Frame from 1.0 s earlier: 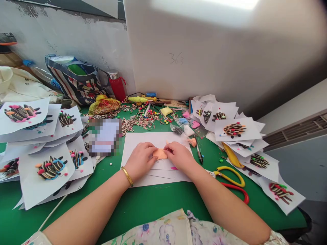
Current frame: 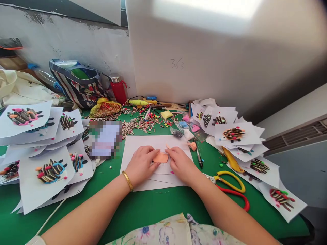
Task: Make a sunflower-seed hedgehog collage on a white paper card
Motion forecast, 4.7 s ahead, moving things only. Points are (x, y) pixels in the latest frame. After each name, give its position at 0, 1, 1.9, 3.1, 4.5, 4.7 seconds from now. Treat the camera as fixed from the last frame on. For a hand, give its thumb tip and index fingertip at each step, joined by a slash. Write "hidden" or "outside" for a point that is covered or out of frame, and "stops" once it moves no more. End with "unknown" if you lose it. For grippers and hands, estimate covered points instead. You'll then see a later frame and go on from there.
left hand: (158, 163)/(160, 152) (165, 168)/(167, 155) (165, 168)/(165, 154) (162, 172)/(165, 151) (157, 172)/(161, 154) (157, 173)/(161, 154)
right hand: (172, 159)/(164, 151) (176, 165)/(167, 155) (174, 166)/(165, 154) (172, 165)/(170, 161) (166, 168)/(156, 164) (164, 169)/(155, 164)

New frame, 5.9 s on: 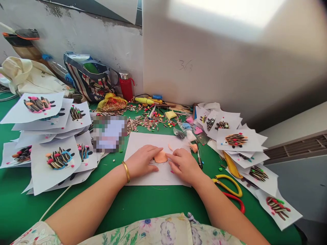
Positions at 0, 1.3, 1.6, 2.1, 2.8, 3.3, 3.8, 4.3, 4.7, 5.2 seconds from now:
left hand: (157, 170)/(164, 149) (153, 169)/(159, 148) (152, 169)/(159, 149) (152, 169)/(158, 150) (151, 164)/(156, 153) (156, 165)/(157, 153) (153, 163)/(155, 155) (152, 164)/(155, 155) stops
right hand: (171, 163)/(165, 155) (159, 163)/(158, 154) (160, 163)/(158, 153) (159, 164)/(157, 154) (163, 164)/(161, 150) (161, 165)/(160, 150) (160, 167)/(159, 153) (158, 170)/(154, 160) stops

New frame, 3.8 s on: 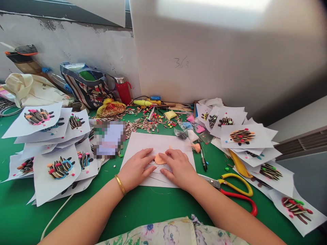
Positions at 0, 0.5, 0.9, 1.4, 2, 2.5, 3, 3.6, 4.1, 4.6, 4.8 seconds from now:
right hand: (162, 170)/(159, 156) (160, 174)/(155, 164) (160, 172)/(156, 162) (159, 174)/(155, 163) (157, 174)/(154, 160) (157, 174)/(154, 160) (158, 174)/(155, 161) (159, 172)/(156, 161) (159, 169)/(160, 153) (159, 172)/(157, 161) (159, 173)/(156, 162)

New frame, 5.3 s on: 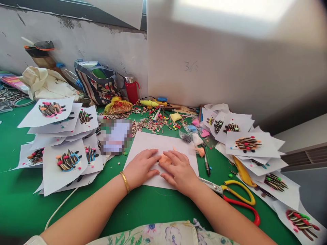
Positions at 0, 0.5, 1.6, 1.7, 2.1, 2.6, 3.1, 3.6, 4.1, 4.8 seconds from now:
left hand: (157, 171)/(161, 158) (157, 171)/(161, 157) (156, 171)/(162, 159) (156, 171)/(163, 160) (157, 169)/(166, 161) (157, 172)/(170, 165) (159, 173)/(169, 169) (158, 172)/(169, 169) (157, 172)/(169, 169) (155, 169)/(168, 157)
right hand: (163, 173)/(160, 164) (167, 170)/(163, 164) (169, 172)/(165, 162) (170, 171)/(167, 161) (173, 170)/(170, 162) (175, 174)/(171, 164) (176, 178)/(171, 168) (177, 180)/(171, 166) (176, 178)/(171, 161) (171, 173)/(171, 155)

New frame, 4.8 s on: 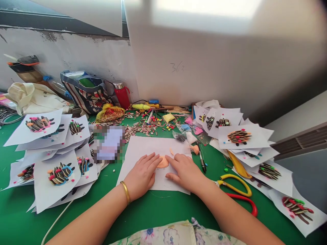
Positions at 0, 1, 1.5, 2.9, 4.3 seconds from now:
left hand: (151, 172)/(162, 160) (156, 172)/(164, 156) (158, 173)/(165, 157) (156, 176)/(162, 157) (154, 174)/(159, 159)

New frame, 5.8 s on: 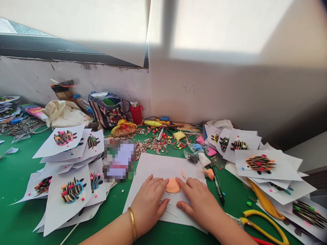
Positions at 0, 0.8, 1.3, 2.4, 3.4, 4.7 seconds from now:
right hand: (180, 203)/(176, 180) (181, 203)/(176, 180) (181, 203)/(176, 180) (181, 204)/(177, 186) (168, 202)/(167, 183) (172, 197)/(172, 182)

